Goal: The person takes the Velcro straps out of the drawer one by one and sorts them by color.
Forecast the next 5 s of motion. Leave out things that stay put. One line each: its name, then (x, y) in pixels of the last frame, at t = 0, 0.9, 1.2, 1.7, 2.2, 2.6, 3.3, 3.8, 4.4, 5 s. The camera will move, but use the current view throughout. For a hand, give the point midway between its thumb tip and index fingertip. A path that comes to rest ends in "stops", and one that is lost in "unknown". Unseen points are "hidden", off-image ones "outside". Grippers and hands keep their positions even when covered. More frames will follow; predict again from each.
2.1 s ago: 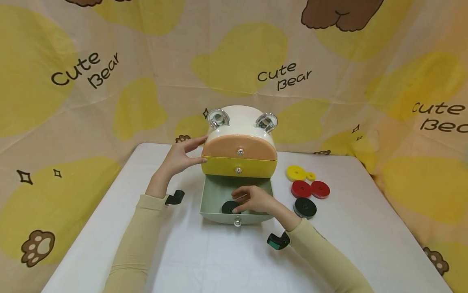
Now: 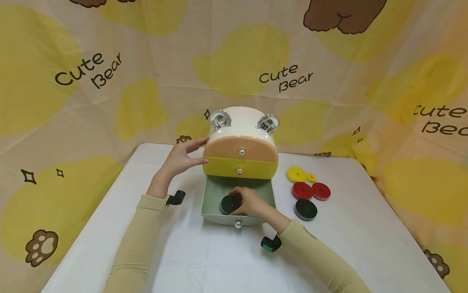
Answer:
black Velcro strap roll: (230, 204) (234, 198) (238, 195) (248, 193) (265, 191) (276, 191) (303, 193) (319, 200) (328, 205) (326, 208)
right hand: (226, 206) (229, 200) (234, 197) (244, 193) (261, 191) (273, 191) (301, 191) (316, 198) (325, 205) (322, 208)

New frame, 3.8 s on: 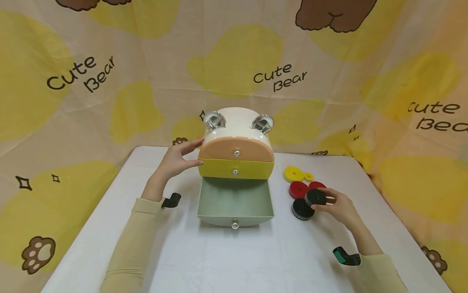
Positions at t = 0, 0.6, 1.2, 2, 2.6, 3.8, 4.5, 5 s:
black Velcro strap roll: (315, 199) (325, 204) (323, 207) stops
right hand: (313, 197) (322, 204) (319, 207) (321, 203) (308, 199) (266, 219) (242, 237) (233, 239)

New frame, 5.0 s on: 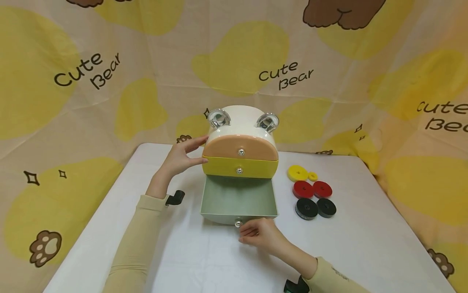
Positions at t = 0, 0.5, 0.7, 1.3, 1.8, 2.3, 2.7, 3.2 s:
green plastic drawer: (239, 203) (238, 202) (239, 200) (240, 195) (239, 191) (237, 188) stops
right hand: (237, 237) (237, 233) (238, 229) (237, 217) (235, 208) (233, 203) (234, 197) (235, 193)

